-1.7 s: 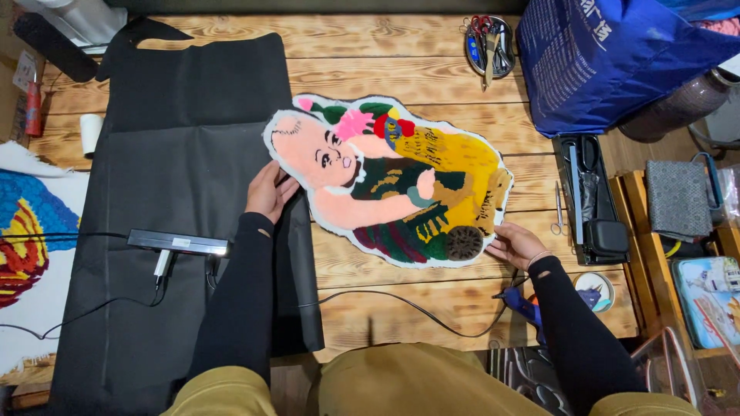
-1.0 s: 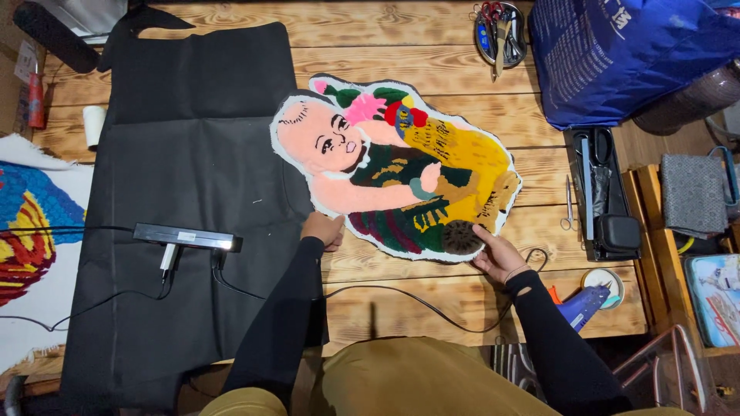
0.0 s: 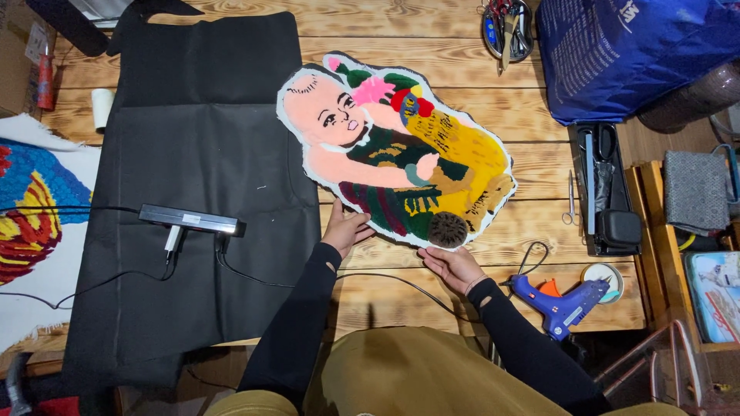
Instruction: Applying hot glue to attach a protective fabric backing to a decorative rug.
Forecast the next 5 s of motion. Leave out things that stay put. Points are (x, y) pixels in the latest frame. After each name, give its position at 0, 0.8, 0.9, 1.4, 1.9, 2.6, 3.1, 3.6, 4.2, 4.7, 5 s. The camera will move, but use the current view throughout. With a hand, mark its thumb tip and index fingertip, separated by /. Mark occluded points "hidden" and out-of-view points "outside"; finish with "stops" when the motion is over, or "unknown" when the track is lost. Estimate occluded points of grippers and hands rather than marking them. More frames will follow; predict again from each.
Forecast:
left hand: (368, 216)/(356, 195) (418, 234)/(421, 237) (420, 234)/(424, 236) (427, 232)/(429, 233) (434, 206)/(434, 201) (433, 203)/(434, 201) (429, 199)/(432, 200) (432, 208)/(436, 208) (422, 231)/(424, 232) (374, 212)/(374, 207) (372, 207)/(372, 206)
right hand: (433, 249)/(429, 242) (440, 241)/(434, 237) (441, 240)/(435, 236) (441, 237)/(438, 232) (453, 213)/(445, 207) (450, 208)/(445, 202) (450, 207)/(444, 203) (450, 213)/(444, 210) (440, 237)/(436, 243) (429, 260)/(436, 275) (419, 238)/(426, 246)

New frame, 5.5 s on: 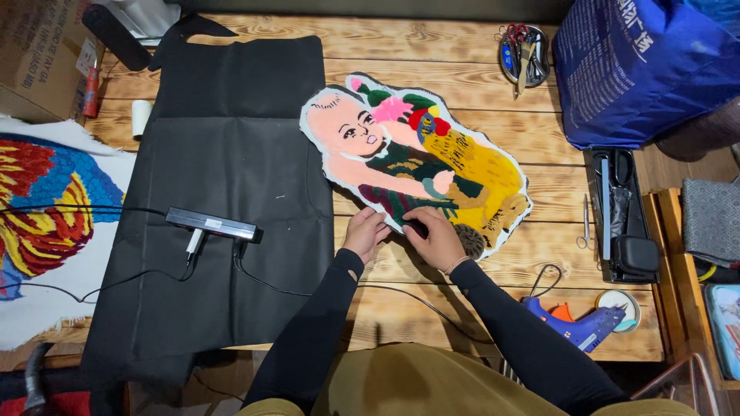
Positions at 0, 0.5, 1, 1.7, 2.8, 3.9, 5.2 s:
tufted rug with baby and rooster design: (415, 166) (413, 165) (413, 164) (408, 173) (408, 170) (426, 179) (423, 168)
left hand: (383, 212)/(385, 211) (385, 215)/(386, 209) (381, 221)/(382, 213) (365, 237)/(363, 233) (356, 230)/(357, 225) (356, 211)/(353, 202) (412, 244)/(396, 205)
right hand: (405, 228)/(407, 218) (399, 224)/(401, 211) (398, 228)/(401, 214) (429, 244)/(440, 213) (431, 232)/(444, 198) (448, 231)/(465, 198) (448, 236)/(467, 204)

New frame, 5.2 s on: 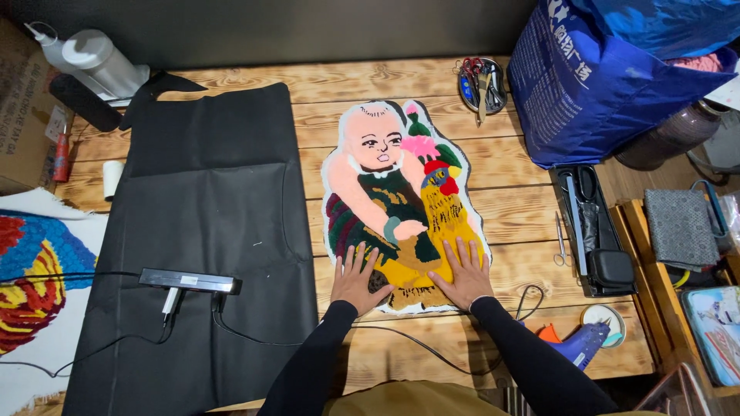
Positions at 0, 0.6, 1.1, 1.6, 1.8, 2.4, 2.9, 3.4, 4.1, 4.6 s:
left hand: (393, 287)/(375, 248) (393, 287)/(374, 246) (392, 289)/(375, 248) (351, 255)/(331, 241) (336, 252)/(326, 247) (334, 260)/(334, 262) (340, 245)/(341, 247) (350, 236)/(342, 229) (352, 239)/(342, 229) (356, 243)/(343, 229)
right hand: (430, 275)/(447, 240) (429, 274)/(446, 239) (430, 275)/(447, 241) (432, 277)/(448, 241) (432, 277)/(448, 241) (431, 280)/(448, 245) (354, 259)/(357, 253) (362, 240)/(363, 238) stops

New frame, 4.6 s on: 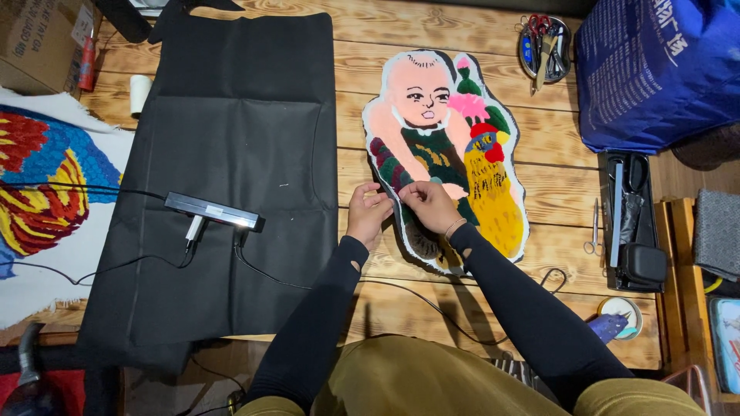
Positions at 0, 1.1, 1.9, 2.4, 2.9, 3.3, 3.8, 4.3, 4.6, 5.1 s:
left hand: (392, 202)/(379, 185) (369, 217)/(362, 212) (371, 218)/(364, 214) (369, 219)/(361, 214) (372, 221)/(364, 217) (373, 220)/(366, 216) (373, 220)/(366, 215) (384, 224)/(378, 226) (396, 226)/(385, 224) (384, 215)/(370, 209)
right hand: (404, 195)/(402, 197) (472, 236)/(489, 209) (472, 237)/(488, 211) (470, 236)/(485, 210) (474, 238)/(489, 212) (474, 239)/(490, 212) (474, 239)/(490, 212) (487, 242)/(504, 218) (521, 230)/(534, 218) (583, 242)/(601, 238)

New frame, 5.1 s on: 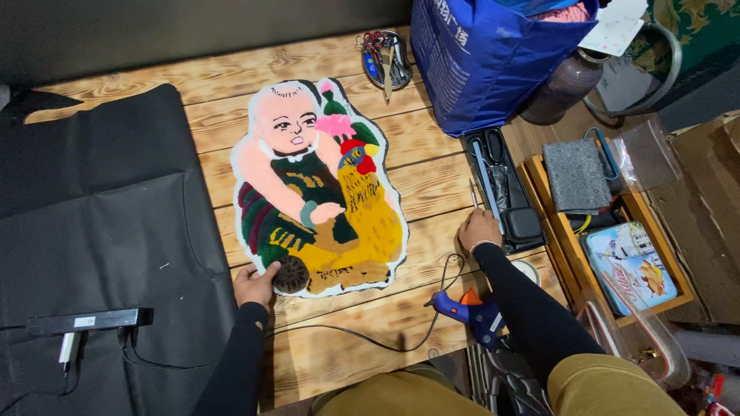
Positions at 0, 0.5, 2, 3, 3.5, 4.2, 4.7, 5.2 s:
small silver scissors: (475, 203) (461, 211) (406, 245) (350, 261) (337, 244) (337, 242) (384, 282) (382, 292)
left hand: (277, 264)/(264, 263) (316, 250)/(292, 240) (291, 275)/(262, 273) (272, 274)/(272, 278) (276, 266)/(284, 271) (339, 273)/(336, 277) (340, 282)/(338, 286) (343, 278)/(342, 283)
right hand: (464, 224)/(477, 215) (465, 220)/(475, 216) (405, 256)/(403, 251) (364, 279)/(366, 270) (349, 265)/(349, 260) (352, 262)/(350, 259) (402, 297)/(415, 287) (401, 306)/(412, 296)

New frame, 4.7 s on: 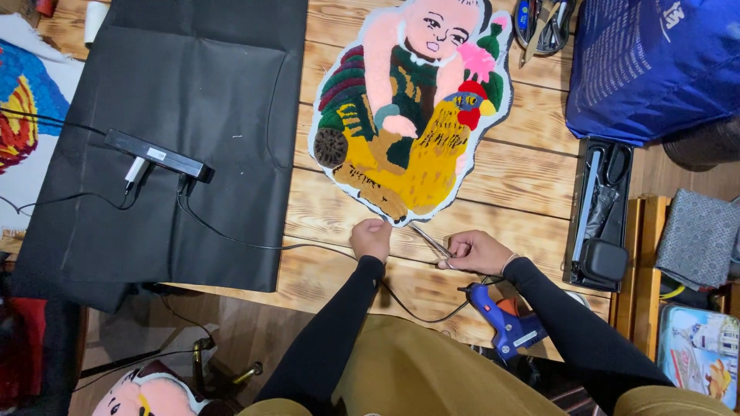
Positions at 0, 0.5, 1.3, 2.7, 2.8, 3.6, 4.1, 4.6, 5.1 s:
small silver scissors: (434, 244) (427, 252) (424, 249) (414, 250) stops
left hand: (389, 223)/(384, 226) (393, 221)/(388, 225) (391, 215)/(392, 213) stops
right hand: (443, 266)/(460, 263) (439, 273)/(453, 270) (437, 264)/(443, 273) (419, 269)/(425, 273) stops

